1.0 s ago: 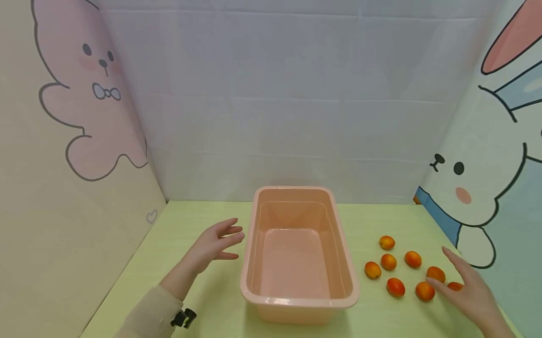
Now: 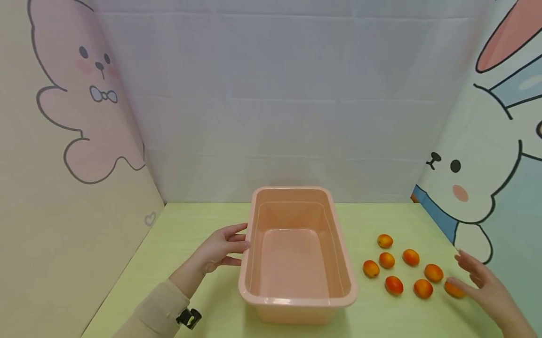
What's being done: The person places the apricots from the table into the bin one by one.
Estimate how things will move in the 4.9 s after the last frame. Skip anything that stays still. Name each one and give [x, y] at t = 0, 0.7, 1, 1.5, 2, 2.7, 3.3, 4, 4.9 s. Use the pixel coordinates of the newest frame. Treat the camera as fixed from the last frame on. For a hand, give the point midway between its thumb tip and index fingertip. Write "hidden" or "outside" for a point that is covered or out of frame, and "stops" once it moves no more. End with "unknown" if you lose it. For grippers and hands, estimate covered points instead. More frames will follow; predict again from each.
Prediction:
orange apricot: [455, 289] [457, 288] [456, 287] [456, 287] [453, 274] [392, 227] [323, 181] [272, 193] [269, 219]
right hand: [452, 260] [451, 274] [448, 277] [447, 284] [447, 270] [388, 225] [320, 182] [269, 194] [267, 221]

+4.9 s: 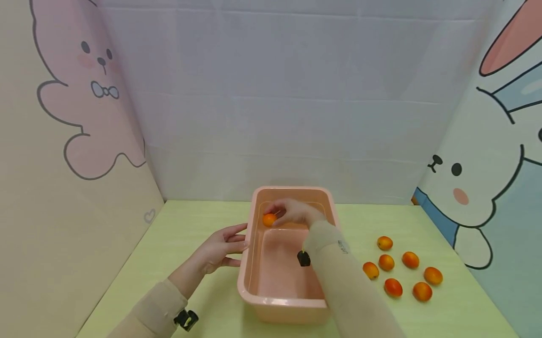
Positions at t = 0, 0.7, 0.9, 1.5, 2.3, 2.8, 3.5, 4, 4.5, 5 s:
orange apricot: [269, 220] [270, 234] [273, 248] stops
right hand: [267, 221] [267, 233] [265, 219] [276, 194] [343, 221] [369, 255] [411, 270] [417, 279] [418, 284] [418, 287]

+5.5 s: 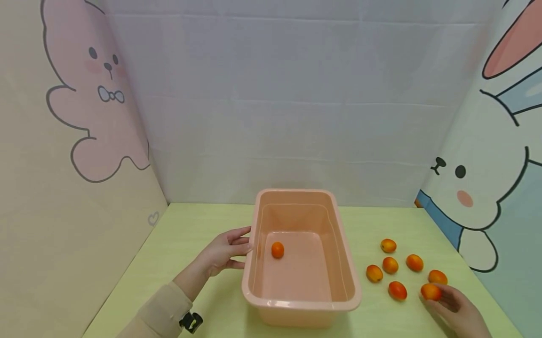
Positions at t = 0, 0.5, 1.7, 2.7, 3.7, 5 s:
orange apricot: [431, 292] [426, 274] [350, 192] [281, 180] [272, 217] [305, 295]
right hand: [427, 292] [423, 272] [349, 192] [279, 182] [272, 218] [269, 235]

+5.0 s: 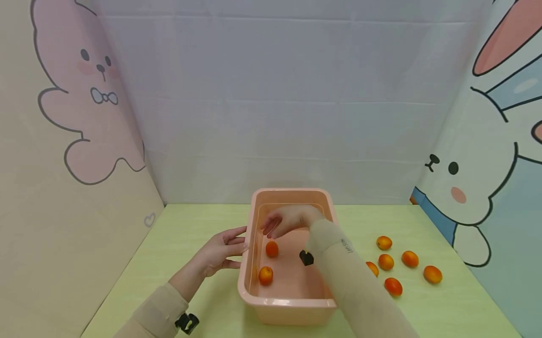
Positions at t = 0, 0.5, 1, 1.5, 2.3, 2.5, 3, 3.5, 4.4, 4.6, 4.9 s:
red-orange apricot: [393, 287] [393, 287] [393, 287] [393, 287] [393, 287] [393, 287] [393, 287] [393, 286] [388, 261] [384, 250] [371, 232]
right hand: [265, 234] [273, 211] [299, 204] [329, 213] [382, 250] [387, 258] [387, 273] [386, 282] [384, 257] [379, 247] [367, 230]

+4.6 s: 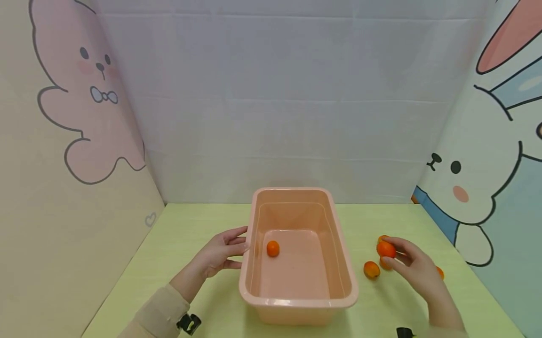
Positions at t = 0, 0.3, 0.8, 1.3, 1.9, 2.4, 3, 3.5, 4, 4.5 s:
red-orange apricot: [386, 250] [374, 232] [346, 198] [299, 187] [271, 203] [266, 227] [269, 247] [282, 296] stops
right hand: [381, 247] [369, 230] [342, 198] [295, 189] [267, 206] [263, 230] [265, 250] [264, 235] [277, 210] [316, 196]

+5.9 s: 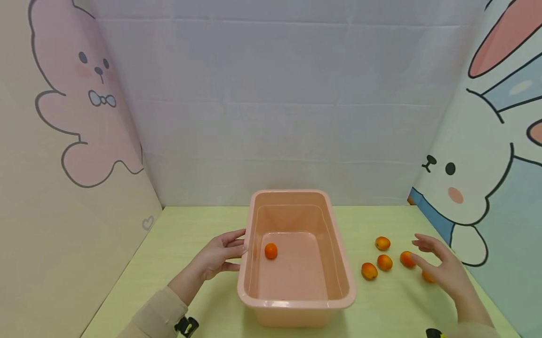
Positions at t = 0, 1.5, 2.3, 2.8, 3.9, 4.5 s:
orange apricot: [429, 275] [431, 274] [428, 260] [398, 234] [331, 178] [293, 180]
right hand: [410, 245] [428, 269] [423, 258] [394, 232] [328, 179] [290, 180]

